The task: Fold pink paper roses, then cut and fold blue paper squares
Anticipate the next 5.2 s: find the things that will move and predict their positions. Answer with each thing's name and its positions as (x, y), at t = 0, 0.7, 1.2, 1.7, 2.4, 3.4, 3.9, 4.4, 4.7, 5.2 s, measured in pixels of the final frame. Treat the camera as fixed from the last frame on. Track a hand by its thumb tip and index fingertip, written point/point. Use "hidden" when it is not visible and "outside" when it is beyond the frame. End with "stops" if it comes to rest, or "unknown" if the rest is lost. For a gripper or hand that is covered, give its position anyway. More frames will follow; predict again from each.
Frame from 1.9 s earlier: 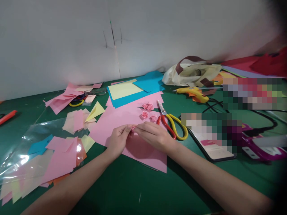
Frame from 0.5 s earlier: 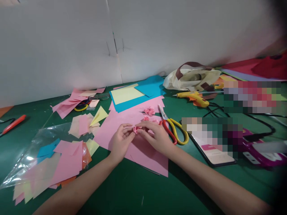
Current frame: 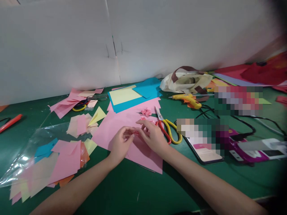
blue paper sheet: (128, 105) (128, 105) (128, 105) (128, 105) (122, 104) (122, 99) (123, 97) (124, 99) (125, 95) (125, 96)
large pink paper sheet: (130, 137) (130, 137) (130, 137) (127, 139) (101, 150) (89, 152) stops
pink paper rose: (136, 131) (135, 128) (131, 133) (129, 134) (96, 142) (89, 140) (86, 140) stops
pink paper rose: (146, 112) (135, 115) (131, 120) (126, 123) (107, 128) (103, 128) stops
pink paper rose: (143, 118) (136, 122) (131, 127) (118, 131) (100, 138) (95, 137) (92, 137) stops
pink paper rose: hidden hidden (136, 129) (134, 130) (102, 143) (97, 140) stops
pale yellow paper sheet: (124, 96) (124, 96) (124, 96) (124, 96) (124, 96) (126, 91) (128, 90) stops
left hand: (134, 134)/(134, 131) (137, 137)/(131, 125) (142, 145)/(126, 115) (136, 135)/(136, 122) (102, 152)/(109, 122) (123, 117)/(123, 107) (119, 112)/(122, 103) (120, 96)/(120, 95) (114, 87)/(115, 91) (138, 117)/(130, 107)
right hand: (139, 128)/(136, 124) (134, 122)/(134, 114) (136, 113)/(130, 111) (134, 105)/(137, 95) (127, 104)/(133, 104) (134, 100)/(134, 102) (134, 99)/(135, 100) (129, 101)/(131, 99) (135, 99)/(134, 99) (137, 97)/(135, 97)

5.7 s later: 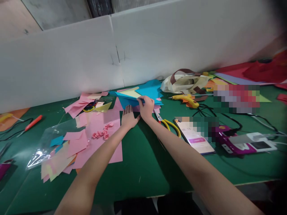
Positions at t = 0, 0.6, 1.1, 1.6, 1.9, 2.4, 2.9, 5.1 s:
blue paper sheet: (130, 102) (155, 110) (125, 168) (116, 172) (116, 167) (133, 148) (158, 146) (148, 158)
blue paper sheet: hidden hidden (165, 165) (161, 172) (162, 172) (131, 162) (174, 157) (171, 159)
red and yellow scissors: (168, 125) (168, 125) (168, 125) (161, 124) (159, 113) (161, 112) stops
left hand: (141, 115)/(132, 105) (125, 125)/(119, 116) (102, 161)/(98, 155) (85, 172)/(82, 164) (85, 167)/(83, 162) (82, 164)/(80, 179) (94, 157)/(96, 155) (132, 132)/(136, 133)
right hand: (140, 98)/(138, 99) (172, 126)/(171, 118) (169, 152)/(166, 142) (161, 130)/(165, 120) (160, 118)/(164, 110) (176, 147)/(178, 144) (199, 148)/(198, 144) (132, 130)/(138, 139)

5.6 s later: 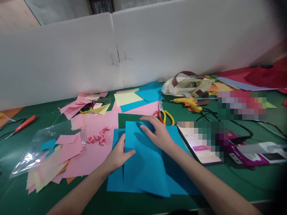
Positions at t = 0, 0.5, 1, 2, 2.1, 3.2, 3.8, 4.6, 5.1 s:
blue paper sheet: (144, 160) (143, 170) (143, 168) (143, 167) (143, 167) (143, 167) (144, 165) (142, 162) (142, 163)
left hand: (136, 149)/(132, 131) (135, 158)/(129, 132) (136, 151)/(131, 139) (133, 153)/(129, 141) (132, 154)/(129, 140) (134, 149)/(129, 140) (137, 153)/(129, 139) (134, 149)/(130, 146) (130, 146)/(127, 145)
right hand: (142, 126)/(139, 120) (140, 127)/(136, 129) (140, 129)/(140, 131) (140, 132)/(140, 134) (140, 132)/(140, 133) (141, 131)/(138, 131) (142, 129)/(138, 126) (146, 125)/(142, 121) (146, 124)/(143, 121)

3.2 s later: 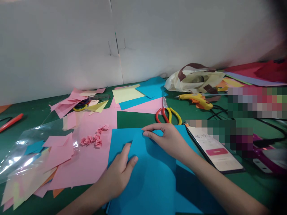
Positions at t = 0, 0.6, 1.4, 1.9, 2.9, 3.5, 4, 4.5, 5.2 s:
blue paper sheet: (148, 178) (148, 175) (146, 171) (145, 171) (134, 176) (131, 177) (132, 177) (132, 176) (129, 170)
left hand: (135, 154)/(129, 142) (139, 159)/(130, 141) (135, 154)/(131, 149) (131, 150)/(127, 147) (121, 156)/(117, 159) (113, 167)/(103, 170) (113, 170)/(107, 167) (107, 173)/(109, 167) (156, 190)/(161, 169)
right hand: (144, 132)/(141, 131) (146, 129)/(141, 125) (150, 124)/(146, 120) (150, 122)/(146, 119) (133, 147)/(128, 146) stops

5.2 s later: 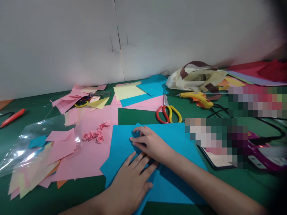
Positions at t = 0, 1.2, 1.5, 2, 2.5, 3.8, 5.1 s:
blue paper sheet: (129, 164) (133, 160) (133, 160) (133, 160) (133, 161) (132, 168) (137, 179)
left hand: (155, 182)/(160, 164) (155, 187)/(161, 162) (155, 187)/(161, 162) (156, 187)/(160, 162) (154, 186)/(161, 163) outside/(148, 206) unknown
right hand: (134, 142)/(130, 143) (148, 131)/(150, 131) (148, 131)/(150, 133) (148, 131)/(150, 133) (146, 131)/(151, 128) (127, 182)/(120, 147) (130, 164)/(124, 142)

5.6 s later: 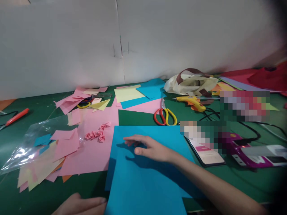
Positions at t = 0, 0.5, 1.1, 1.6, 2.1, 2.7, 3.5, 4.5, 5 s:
blue paper sheet: (136, 165) (136, 155) (134, 156) (136, 157) (136, 158) (150, 164) (140, 176) (141, 173) (141, 165)
right hand: (133, 155)/(123, 141) (144, 125)/(150, 129) (142, 128)/(147, 131) (142, 127)/(145, 127) (145, 123)/(149, 124) (144, 127)/(146, 122) (138, 137)/(138, 135) (137, 132)/(138, 134) (141, 128)/(141, 128)

